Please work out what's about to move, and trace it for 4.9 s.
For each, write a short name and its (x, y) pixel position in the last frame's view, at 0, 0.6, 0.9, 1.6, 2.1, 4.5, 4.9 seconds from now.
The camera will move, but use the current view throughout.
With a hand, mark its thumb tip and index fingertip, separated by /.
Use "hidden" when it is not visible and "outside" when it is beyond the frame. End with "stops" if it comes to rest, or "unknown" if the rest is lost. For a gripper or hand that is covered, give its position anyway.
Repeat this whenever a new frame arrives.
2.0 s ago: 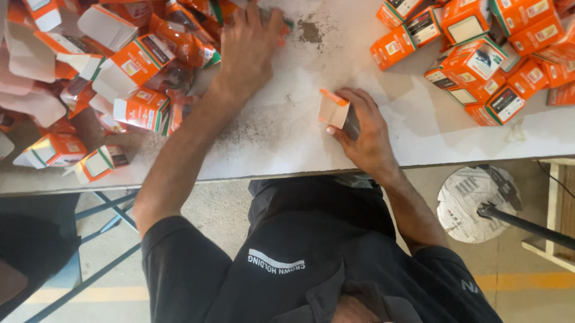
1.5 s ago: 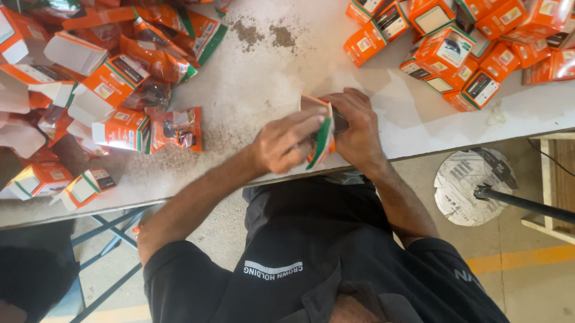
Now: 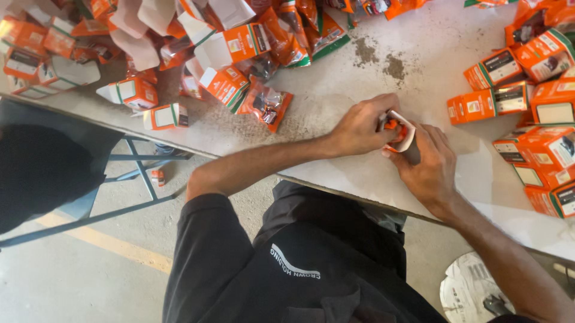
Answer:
small orange carton: (398, 133) (392, 128) (400, 125) (392, 129) (358, 148) hidden hidden
small orange carton: hidden hidden hidden hidden hidden (457, 110) (376, 121)
left hand: (401, 135)/(394, 119) (396, 128)/(394, 118) (392, 136)/(403, 114) (389, 119)/(390, 127) (351, 143)/(364, 135) (438, 93)/(463, 76) (341, 35)/(355, 7)
right hand: (384, 152)/(403, 124) (386, 149)/(407, 129) (393, 147)/(406, 116) (388, 149)/(406, 126) (361, 166)/(365, 147) (409, 158)/(487, 139) (365, 136)/(392, 105)

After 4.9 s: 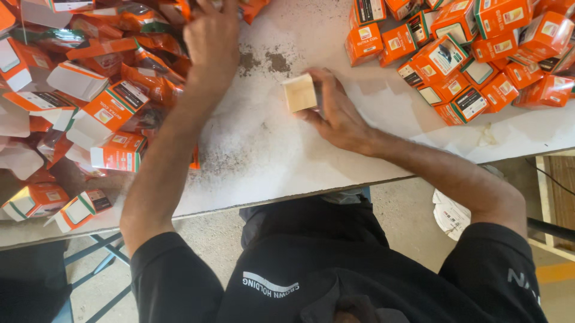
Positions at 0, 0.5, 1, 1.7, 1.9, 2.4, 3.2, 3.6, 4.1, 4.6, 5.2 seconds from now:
small orange carton: (301, 93) (301, 101) (288, 102) (289, 98) (290, 99) (292, 101) (299, 103) (337, 50) (333, 35) stops
orange and green plastic packet: (187, 9) (278, 111) (294, 107) (286, 95) (288, 99) hidden hidden hidden hidden hidden hidden
small orange carton: hidden hidden hidden hidden hidden hidden hidden hidden (283, 96) (293, 100) (293, 102)
left hand: (226, 24)/outside (276, 118)/(271, 114) (291, 110)/(290, 97) (286, 101)/(288, 88) (277, 91)/(286, 86) (284, 98)/(292, 82) (297, 126)/(283, 116) (125, 67)/(40, 51) (311, 108)/(266, 77) (245, 33)/(228, 24) (243, 87)/(247, 60)
right hand: (298, 113)/(307, 71) (302, 122)/(299, 88) (299, 124)/(298, 87) (297, 120)/(289, 89) (298, 120)/(288, 89) (298, 119)/(302, 94) (297, 118)/(297, 83) (322, 82)/(331, 41) (285, 135)/(294, 75) (295, 120)/(304, 76) (298, 119)/(297, 88)

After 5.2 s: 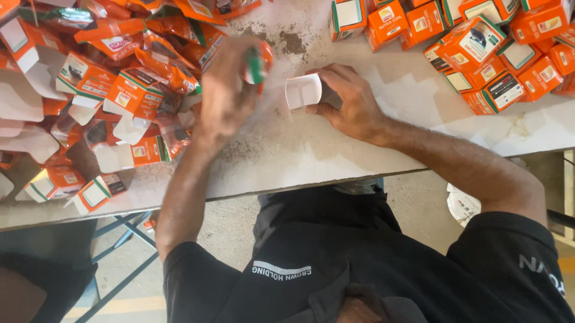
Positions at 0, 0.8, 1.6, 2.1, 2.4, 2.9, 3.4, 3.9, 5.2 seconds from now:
small orange carton: (305, 92) (304, 80) (302, 84) (309, 88) (311, 89) (321, 69) hidden hidden hidden
orange and green plastic packet: (257, 66) (313, 89) (300, 90) hidden hidden hidden hidden hidden hidden
small orange carton: hidden hidden hidden hidden hidden hidden hidden (306, 95) (314, 85)
orange and green plastic packet: hidden hidden hidden hidden hidden hidden hidden (231, 36) (311, 96)
left hand: (253, 77)/(257, 48) (307, 86)/(310, 76) (287, 82)/(301, 75) (297, 90)/(310, 72) (311, 104)/(308, 93) (289, 94)/(285, 66) unknown
right hand: (309, 110)/(309, 77) (310, 107)/(311, 68) (314, 108)/(307, 77) (315, 108)/(319, 83) (318, 106)/(333, 75) (327, 81)/(340, 47) (310, 109)/(335, 47) (310, 115)/(306, 75) (322, 116)/(321, 76)

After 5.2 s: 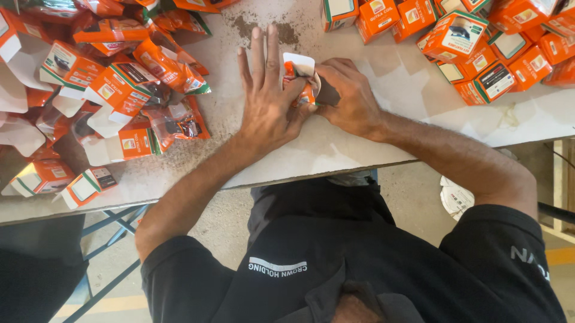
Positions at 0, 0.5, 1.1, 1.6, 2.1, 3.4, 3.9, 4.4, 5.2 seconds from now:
small orange carton: hidden hidden hidden hidden hidden hidden (341, 27) (306, 74) (316, 66)
left hand: (311, 106)/(306, 83) (299, 84)/(296, 74) (281, 75)/(291, 70) (281, 67)/(284, 66) (296, 88)/(303, 69) unknown
right hand: (312, 108)/(310, 68) (305, 108)/(311, 62) (309, 101)/(299, 76) (309, 99)/(304, 77) (311, 97)/(318, 69) (325, 67)/(339, 27) (336, 67)/(345, 18) (308, 101)/(310, 44) (315, 95)/(320, 63)

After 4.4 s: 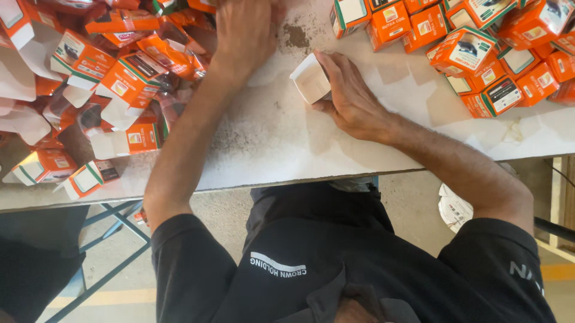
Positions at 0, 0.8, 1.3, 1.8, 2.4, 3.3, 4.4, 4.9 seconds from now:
small orange carton: (313, 80) (324, 72) (317, 73) (313, 82) (311, 78) (315, 85) hidden (417, 64)
orange and green plastic packet: hidden (324, 89) (324, 86) (314, 87) (310, 85) hidden hidden hidden
left hand: (279, 23)/outside (317, 105)/(324, 82) (324, 89)/(320, 80) (312, 77)/(305, 68) (297, 78)/(305, 76) (314, 104)/(308, 92) unknown
right hand: (313, 106)/(318, 51) (320, 101)/(327, 70) (315, 109)/(323, 67) (315, 112)/(332, 61) (319, 108)/(312, 80) (323, 105)/(336, 80) (390, 37)/(415, 2) (348, 79)/(385, 30)

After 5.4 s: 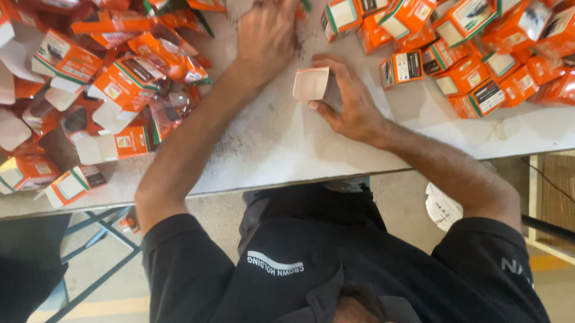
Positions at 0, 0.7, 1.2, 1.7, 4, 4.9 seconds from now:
orange and green plastic packet: hidden (314, 98) (305, 89) (302, 94) hidden hidden
small orange carton: hidden hidden hidden hidden (351, 29) (315, 84)
right hand: (311, 104)/(318, 62) (317, 112)/(315, 75) (312, 115)/(317, 74) (314, 113)/(311, 85) (331, 96)/(375, 36) (313, 104)/(320, 66)

